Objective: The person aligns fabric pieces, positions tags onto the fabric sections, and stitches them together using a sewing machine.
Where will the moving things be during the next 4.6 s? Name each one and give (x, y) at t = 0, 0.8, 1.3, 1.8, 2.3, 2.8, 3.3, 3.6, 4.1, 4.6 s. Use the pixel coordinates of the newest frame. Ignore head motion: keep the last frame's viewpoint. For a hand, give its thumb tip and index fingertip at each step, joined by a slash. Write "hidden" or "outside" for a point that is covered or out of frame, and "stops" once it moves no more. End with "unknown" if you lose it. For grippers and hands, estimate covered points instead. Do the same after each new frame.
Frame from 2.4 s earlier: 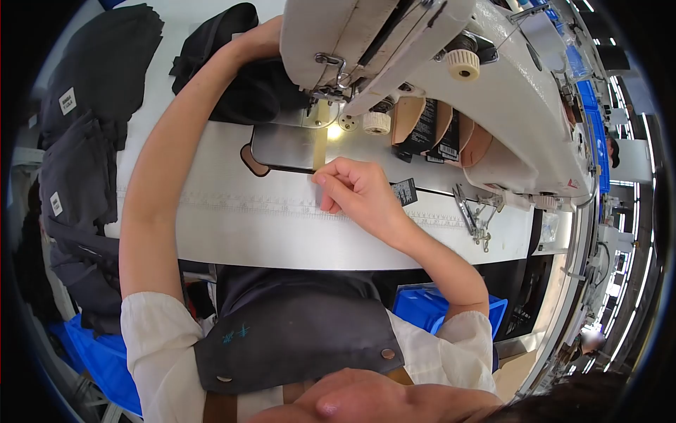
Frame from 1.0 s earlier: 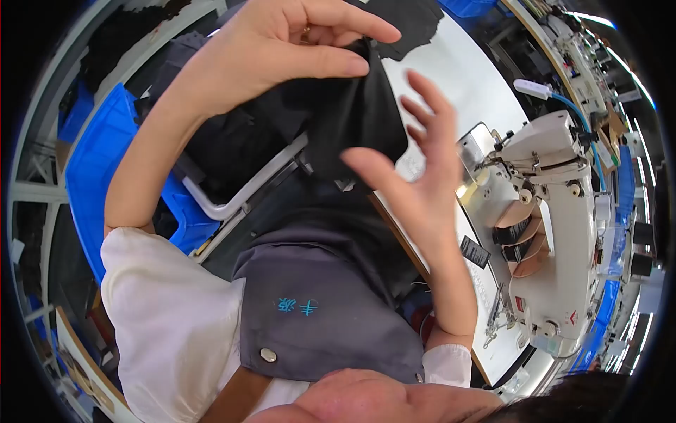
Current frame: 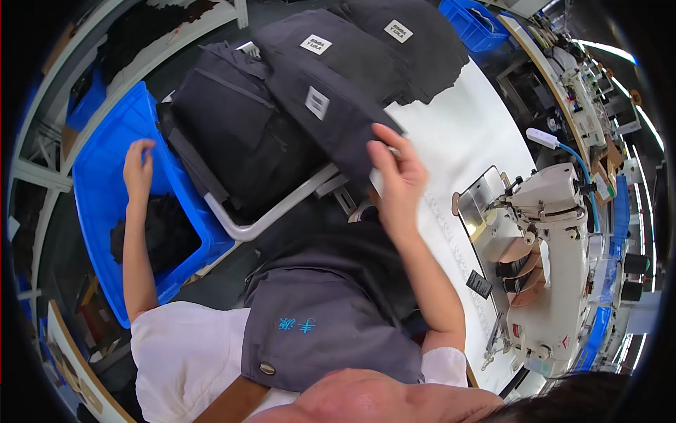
dark fabric panel with white brand label: (330, 114) (411, 227) (450, 269) (458, 274) (450, 274) (454, 269) (453, 273) stops
left hand: (149, 155)/(152, 148) (334, 200)/(349, 179) (446, 261)/(451, 250) (460, 264)/(471, 251) (461, 263)/(468, 255) (462, 252)/(462, 254) (450, 250)/(464, 245) (454, 248)/(470, 246) (460, 258)/(461, 257) (462, 259)/(464, 252)
right hand: (369, 148)/(373, 133) (460, 228)/(460, 216) (467, 264)/(470, 257) (472, 270)/(479, 266) (458, 268)/(465, 268) (465, 267)/(470, 267) (466, 263)/(468, 263) (463, 265)/(466, 264) (461, 273)/(465, 271) (464, 272)/(470, 273)

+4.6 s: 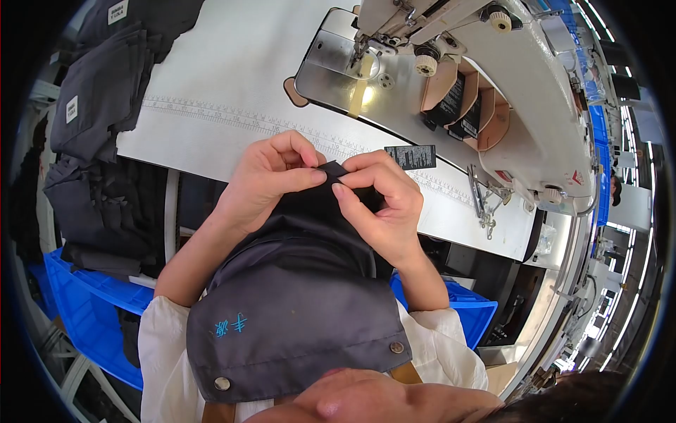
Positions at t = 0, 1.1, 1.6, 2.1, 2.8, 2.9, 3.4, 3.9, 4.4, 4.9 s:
dark fabric panel with white brand label: (315, 209) (318, 199) (317, 201) (319, 202) (321, 202) (322, 203) (287, 212) (186, 75) (257, 72) (258, 68)
left hand: (319, 175)/(317, 162) (317, 171)/(318, 170) (317, 171)/(319, 168) (316, 178)/(322, 165) (317, 175)/(319, 168) (318, 176)/(319, 170) (254, 160)/(259, 151) (295, 75)/(294, 72) (350, 78)/(348, 76) (347, 61)/(344, 62)
right hand: (337, 189)/(346, 185) (342, 182)/(347, 181) (338, 181)/(344, 181) (333, 178)/(339, 180) (335, 178)/(343, 180) (335, 178)/(343, 180) (297, 185)/(312, 186) (281, 109)/(284, 126) (356, 88)/(359, 94) (359, 68)/(364, 80)

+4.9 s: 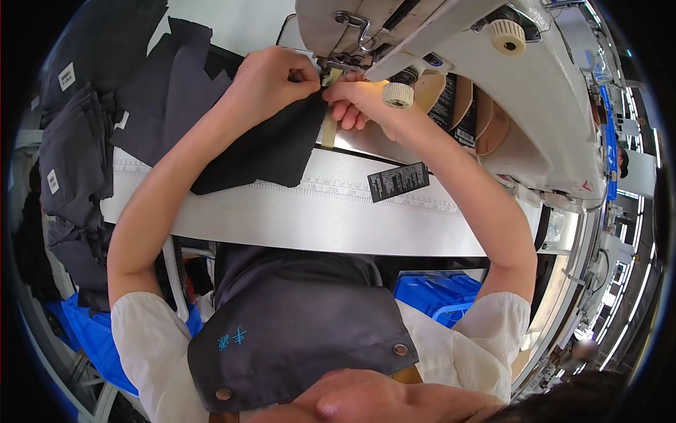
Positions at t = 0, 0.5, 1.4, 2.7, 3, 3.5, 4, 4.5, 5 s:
dark fabric panel with white brand label: (211, 116) (212, 114) (209, 105) (215, 105) (217, 107) (217, 108) (216, 109) (212, 96) (215, 94)
left hand: (310, 84)/(307, 85) (309, 79)/(305, 73) (312, 68)/(308, 59) (271, 172)/(281, 159) (276, 167)/(285, 158) (277, 172)/(290, 156) (275, 176)/(285, 163) (269, 148)/(301, 120) (275, 160)/(314, 117)
right hand: (325, 91)/(334, 103) (323, 127)/(322, 109) (327, 116)/(325, 98) (333, 111)/(328, 93) (332, 145)/(321, 129) (328, 152)/(321, 139) (327, 168)/(319, 160) (313, 173)/(313, 161) (320, 176)/(319, 163)

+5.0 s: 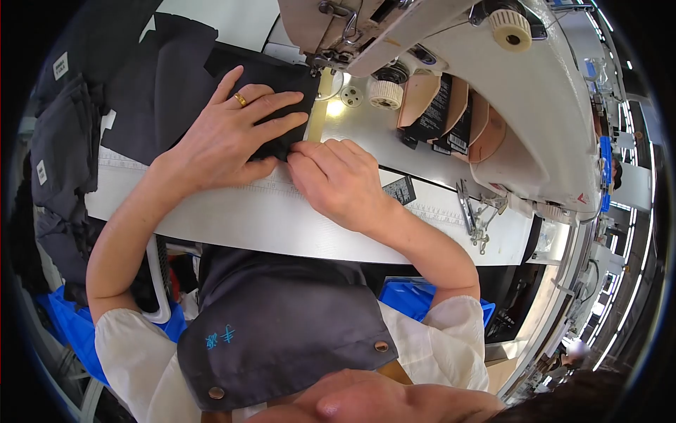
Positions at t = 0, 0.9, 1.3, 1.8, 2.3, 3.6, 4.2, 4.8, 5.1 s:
dark fabric panel with white brand label: (199, 90) (195, 77) (212, 79) stops
black care tag with white text: (399, 191) (399, 191) (351, 232) (352, 217) (357, 200) (357, 192) (334, 194) hidden hidden
black barcode tag: hidden hidden (463, 129) (463, 129) (460, 127) (464, 130) (351, 183) (339, 192) (334, 191)
left hand: (258, 160)/(299, 116) (273, 116)/(307, 85) (302, 213)/(318, 190) (355, 197)/(368, 200) (362, 197)/(372, 186) (357, 183)/(372, 183) (331, 172)/(354, 167) (332, 178)/(348, 180) (333, 179)/(341, 178)
right hand: (303, 178)/(302, 165) (310, 132)/(311, 124) (352, 262)/(363, 232) (394, 226)/(390, 216) (463, 145)/(464, 133) (475, 144)/(476, 142) (341, 224)/(346, 224) (378, 201)/(384, 191) (364, 177)/(361, 172)

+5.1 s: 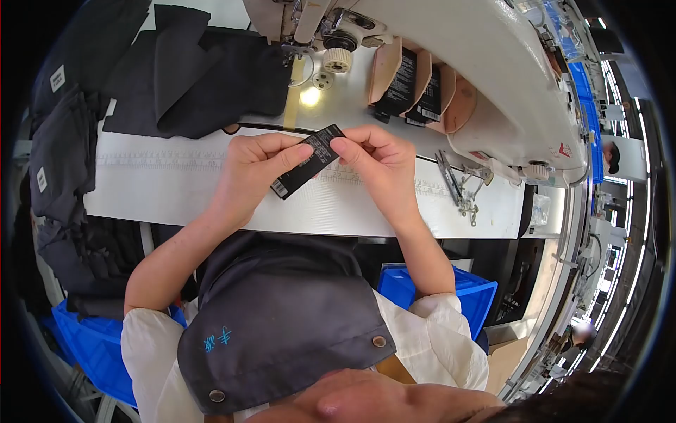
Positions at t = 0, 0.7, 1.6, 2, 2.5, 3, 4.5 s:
dark fabric panel with white brand label: (195, 79) (195, 79) (186, 80) (174, 68) (184, 58) (183, 67) (187, 68)
black barcode tag: (308, 161) (305, 159) (246, 147) (250, 88) (249, 87) (249, 103) (262, 87)
left hand: (306, 149)/(315, 150) (301, 149)/(306, 144) (240, 143)/(245, 132) (250, 79)/(252, 76) (255, 76)/(253, 75) (251, 94)/(251, 93) (268, 78)/(261, 72)
right hand: (335, 145)/(333, 142) (335, 143)/(331, 140) (279, 79)/(282, 76) (295, 74)/(293, 66) (294, 121)/(286, 101) (289, 80)/(292, 71) (289, 87)/(292, 77)

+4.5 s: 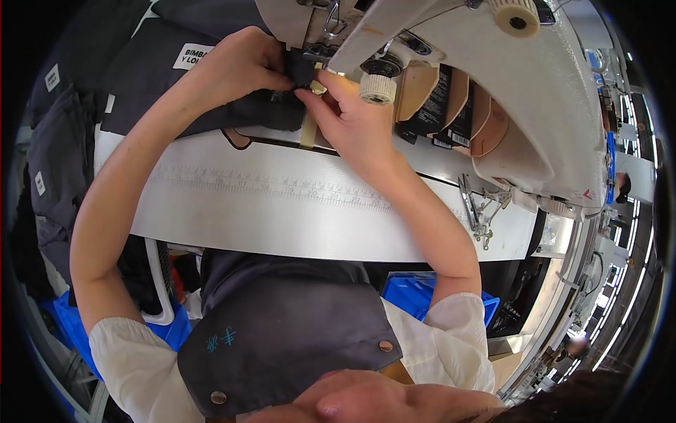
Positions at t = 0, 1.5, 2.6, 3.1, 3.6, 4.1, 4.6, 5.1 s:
dark fabric panel with white brand label: (190, 69) (190, 64) (188, 63) (188, 63) (194, 82) (196, 78) (194, 71) (203, 64)
black barcode tag: (277, 95) (282, 87) (280, 86) (279, 86) (264, 78) hidden hidden hidden
left hand: (284, 86)/(276, 77) (289, 76)/(286, 60) (290, 76)/(288, 59) (288, 77)/(290, 54) (235, 28)/(238, 19) (245, 113)/(290, 84) (279, 93)/(301, 67) (256, 139)/(260, 101)
right hand: (308, 98)/(312, 87) (337, 111)/(323, 92) (299, 130)/(296, 123) (327, 119)/(309, 99) (326, 122)/(307, 102) (325, 124)/(311, 109) (325, 125)/(308, 103) (326, 128)/(308, 103)

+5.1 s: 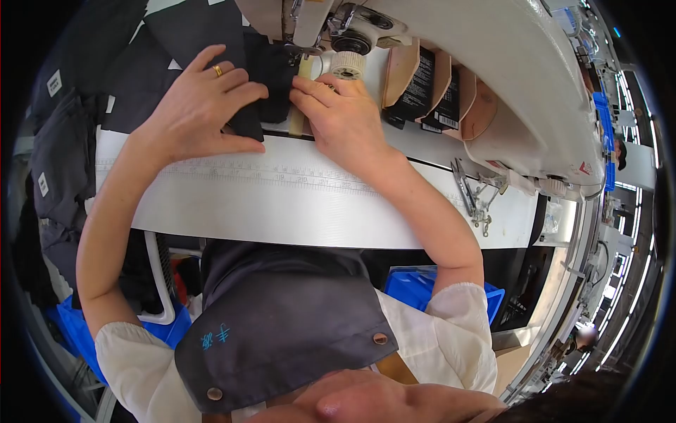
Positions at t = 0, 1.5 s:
left hand: (246, 129)/(248, 93) (252, 106)/(258, 98)

